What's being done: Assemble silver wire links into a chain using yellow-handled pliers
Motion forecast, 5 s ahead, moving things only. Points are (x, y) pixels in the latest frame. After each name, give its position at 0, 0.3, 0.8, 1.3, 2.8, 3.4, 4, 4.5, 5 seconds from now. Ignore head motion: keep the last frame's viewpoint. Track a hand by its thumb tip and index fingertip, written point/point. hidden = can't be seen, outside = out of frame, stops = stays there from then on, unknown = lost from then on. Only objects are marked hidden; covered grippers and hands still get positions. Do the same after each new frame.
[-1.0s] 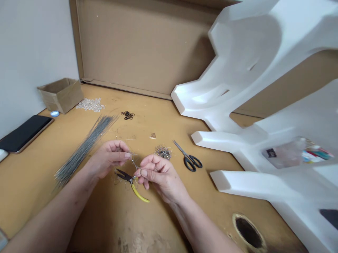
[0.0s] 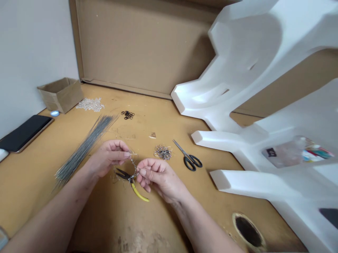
right hand: (138, 169)/(138, 170) (139, 168)/(138, 171) (140, 170)/(139, 172) (138, 166)/(140, 171) (136, 167)/(138, 169) (139, 164)/(141, 168) (138, 169)/(139, 169) (135, 168)/(140, 168) (137, 162)/(136, 164)

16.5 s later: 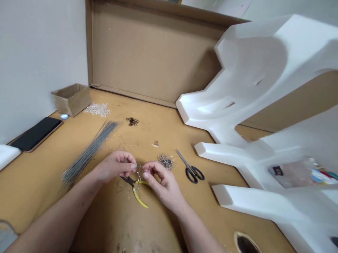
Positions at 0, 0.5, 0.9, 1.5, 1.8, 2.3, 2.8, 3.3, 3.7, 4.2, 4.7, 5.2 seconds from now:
silver wire link chain: (139, 178) (142, 183) (141, 184) (140, 175) (140, 173) (141, 180) (142, 178) (142, 178) (141, 181) (141, 180) stops
left hand: (139, 167)/(134, 168) (141, 168)/(136, 172) (141, 171)/(136, 174) (140, 165)/(134, 168) (140, 167)/(137, 170) (142, 172)/(141, 170) (139, 171)/(140, 173) (140, 172)/(139, 176) stops
right hand: (143, 171)/(143, 172) (143, 173)/(141, 179) (144, 177)/(139, 180) (153, 169)/(155, 178) (149, 174)/(150, 182) (147, 173)/(150, 183) (146, 174)/(149, 183) (145, 171)/(146, 180) (144, 171)/(145, 180) (145, 171)/(145, 177) (147, 171)/(145, 175) (148, 170)/(147, 175)

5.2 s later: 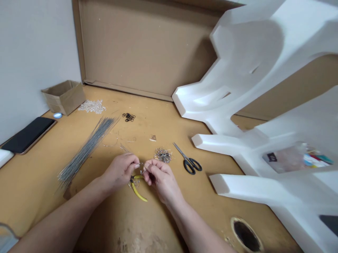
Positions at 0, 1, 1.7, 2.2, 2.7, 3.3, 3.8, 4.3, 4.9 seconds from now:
yellow-handled pliers: (133, 182) (133, 182) (133, 182) (133, 182) (132, 178) (135, 182) (151, 161) (150, 160) (145, 162)
silver wire link chain: (140, 173) (136, 175) (136, 175) (136, 171) (134, 166) (133, 164) (132, 163) stops
left hand: (136, 164)/(136, 171) (135, 163)/(133, 168) (135, 166)/(136, 166) (134, 163)/(134, 165) (130, 155)/(128, 156) (127, 153)/(125, 152) (127, 149)/(123, 149) (126, 147)/(122, 148) (126, 149)/(125, 151)
right hand: (146, 165)/(145, 170) (141, 167)/(141, 177) (141, 165)/(141, 172) (142, 165)/(143, 173) (139, 195)/(139, 183) (148, 191)/(147, 191) (159, 159)/(155, 161) (149, 168)/(144, 157) (147, 169)/(139, 159)

